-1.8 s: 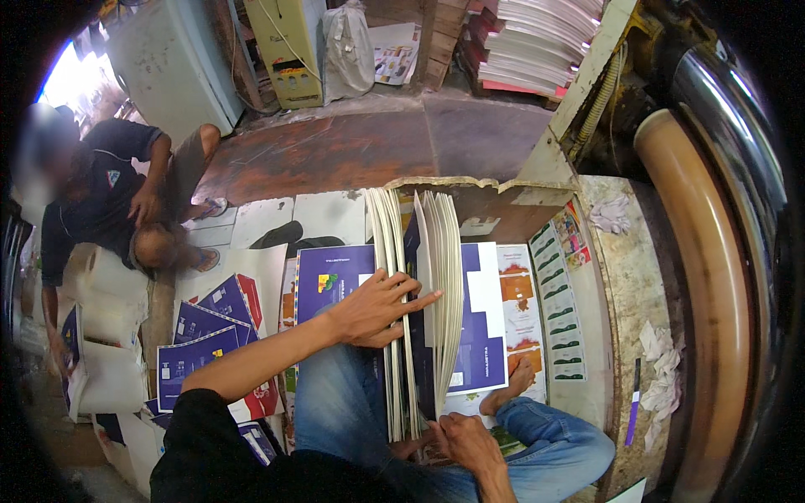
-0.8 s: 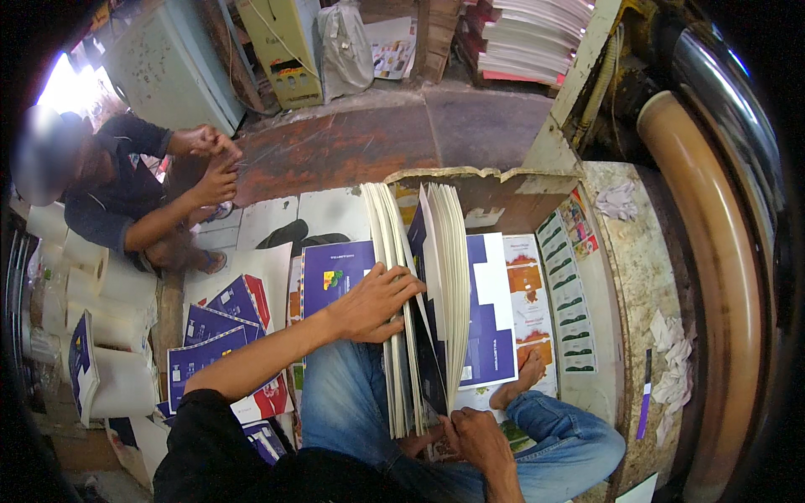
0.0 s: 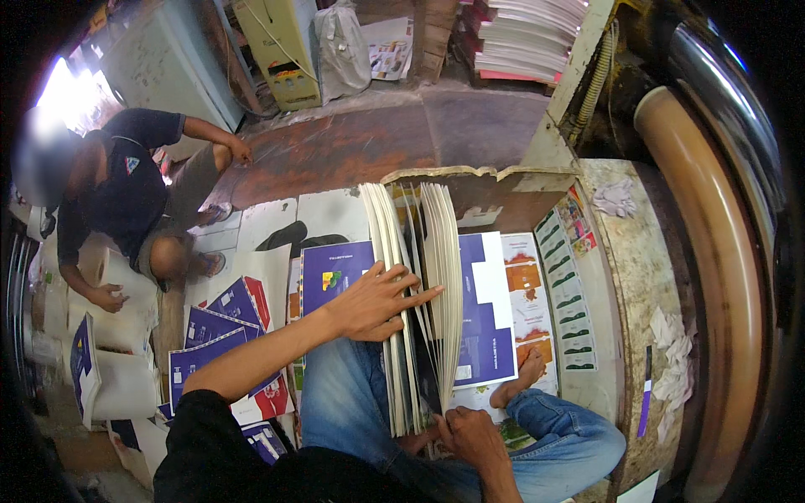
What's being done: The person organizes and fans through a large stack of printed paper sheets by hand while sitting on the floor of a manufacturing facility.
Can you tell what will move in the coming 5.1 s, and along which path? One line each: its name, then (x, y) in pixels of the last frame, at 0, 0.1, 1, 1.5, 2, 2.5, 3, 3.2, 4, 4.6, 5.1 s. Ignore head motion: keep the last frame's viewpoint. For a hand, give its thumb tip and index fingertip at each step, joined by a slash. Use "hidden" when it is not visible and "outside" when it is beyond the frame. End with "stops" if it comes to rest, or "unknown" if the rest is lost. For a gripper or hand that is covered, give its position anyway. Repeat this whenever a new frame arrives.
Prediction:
left hand: (389, 320)/(442, 285) (388, 320)/(437, 287) (396, 321)/(433, 282) (384, 320)/(429, 268) (390, 322)/(434, 268) (394, 319)/(439, 284) (388, 321)/(425, 284) (390, 321)/(427, 287) (389, 321)/(419, 292) (397, 320)/(412, 300) (401, 320)/(424, 296)

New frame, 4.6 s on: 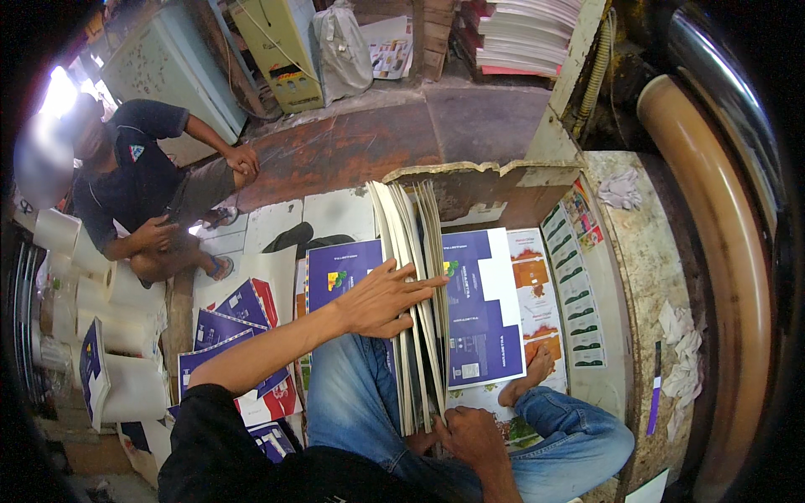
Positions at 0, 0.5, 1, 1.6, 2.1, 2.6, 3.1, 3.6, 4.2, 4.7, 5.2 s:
left hand: (401, 318)/(416, 298) (405, 318)/(428, 294) (425, 309)/(416, 297) (413, 313)/(420, 301) (414, 316)/(419, 307) (396, 312)/(439, 266) (391, 314)/(434, 261) (399, 318)/(412, 307) (399, 316)/(412, 306) (406, 315)/(413, 304) (421, 313)/(421, 290)
right hand: (436, 420)/(450, 426) (433, 422)/(452, 423) (504, 361)/(534, 353) (518, 356)/(550, 355) (488, 376)/(496, 385) (441, 426)/(443, 421) (434, 422)/(452, 423) (429, 422)/(446, 424) (435, 418)/(453, 425) stops

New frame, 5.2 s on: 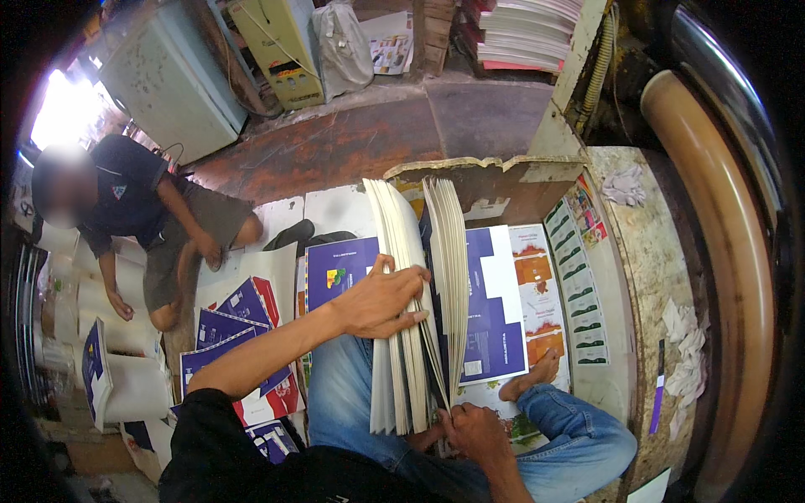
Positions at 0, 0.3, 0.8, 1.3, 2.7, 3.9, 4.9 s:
left hand: (423, 311)/(424, 288) (423, 312)/(456, 263) (425, 312)/(449, 269) (425, 313)/(455, 280) (423, 317)/(433, 295) (425, 310)/(431, 294) (410, 319)/(418, 306)
right hand: (439, 415)/(457, 421) (435, 418)/(454, 422) (437, 417)/(455, 421) (437, 417)/(454, 423) (438, 420)/(459, 423) (523, 353)/(541, 357) (449, 430)/(450, 424)

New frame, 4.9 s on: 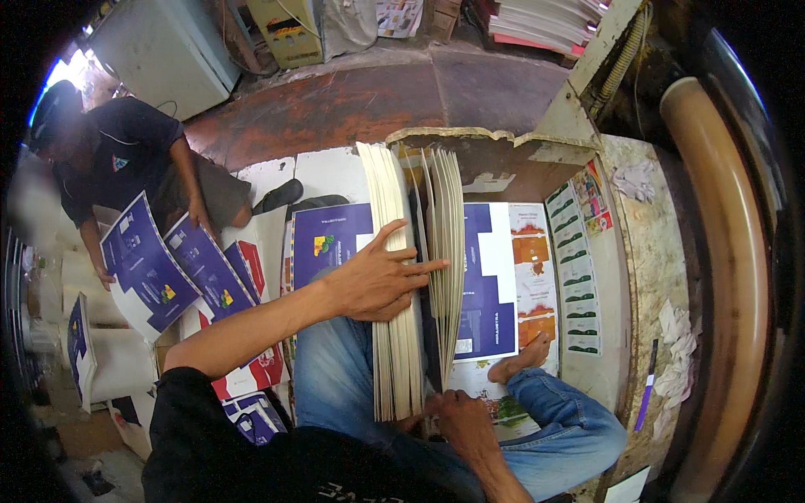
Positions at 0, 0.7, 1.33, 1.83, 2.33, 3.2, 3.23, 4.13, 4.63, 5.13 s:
left hand: (407, 296)/(414, 282) (407, 294)/(416, 276) (406, 295)/(416, 278) (410, 290)/(432, 266) (400, 290)/(442, 254) (413, 294)/(458, 272) (413, 295)/(454, 273) (417, 294)/(430, 278) (410, 291)/(425, 272) (408, 292)/(441, 260)
right hand: (440, 413)/(441, 407) (439, 401)/(450, 406) (433, 401)/(446, 406) (435, 400)/(446, 405) (433, 403)/(445, 405) (489, 372)/(499, 367) (497, 363)/(508, 355) (504, 326)/(513, 326) (439, 406)/(444, 406) (443, 406)/(447, 404)

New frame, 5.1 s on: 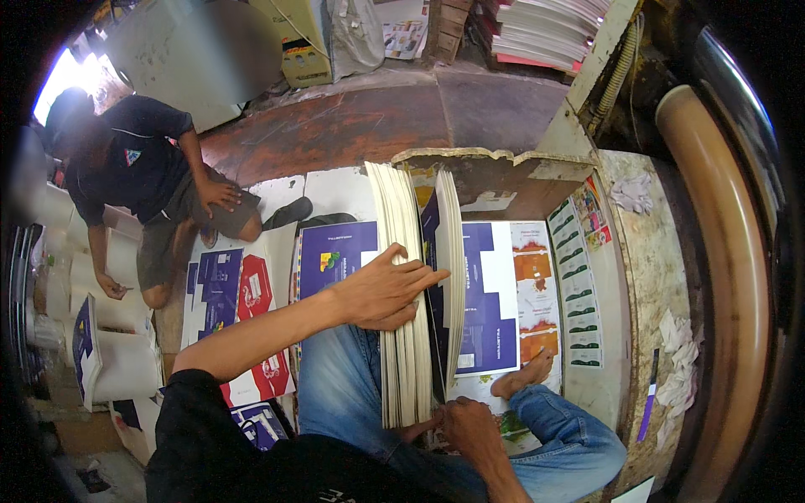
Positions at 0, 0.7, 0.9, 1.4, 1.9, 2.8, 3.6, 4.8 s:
left hand: (411, 305)/(443, 274) (412, 306)/(448, 276) (411, 307)/(429, 283) (420, 305)/(434, 286) (429, 313)/(437, 296) (432, 323)/(428, 298) (421, 320)/(423, 295) (427, 318)/(432, 286)
right hand: (445, 417)/(449, 415) (443, 418)/(450, 417) (443, 419)/(448, 418) (459, 416)/(462, 406) (515, 356)/(547, 350) (461, 407)/(470, 408) (453, 420)/(454, 410) (443, 416)/(445, 413)

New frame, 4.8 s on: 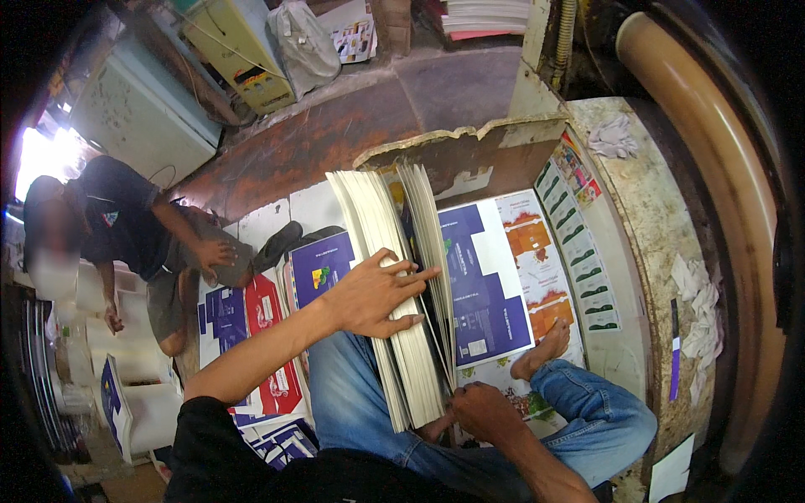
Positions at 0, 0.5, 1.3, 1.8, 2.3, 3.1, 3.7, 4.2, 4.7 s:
stack of purple and white printed sheets: (392, 297) (392, 296) (395, 294) (407, 278) (393, 270) (433, 280) (405, 290) (406, 283) (400, 281)
left hand: (417, 316)/(417, 282) (414, 316)/(423, 277) (397, 277)/(396, 244) (285, 326)/(280, 323) (469, 338)/(455, 312) (471, 323)/(464, 311) (442, 330)/(434, 319) (454, 335)/(446, 325) (441, 341)/(437, 329)
right hand: (458, 411)/(459, 407) (465, 400)/(483, 396) (389, 328)/(432, 299) (392, 332)/(440, 309) (399, 355)/(421, 326) (615, 493)/(617, 486) (630, 496)/(625, 490) (625, 427)/(631, 412) (379, 252)/(437, 231)

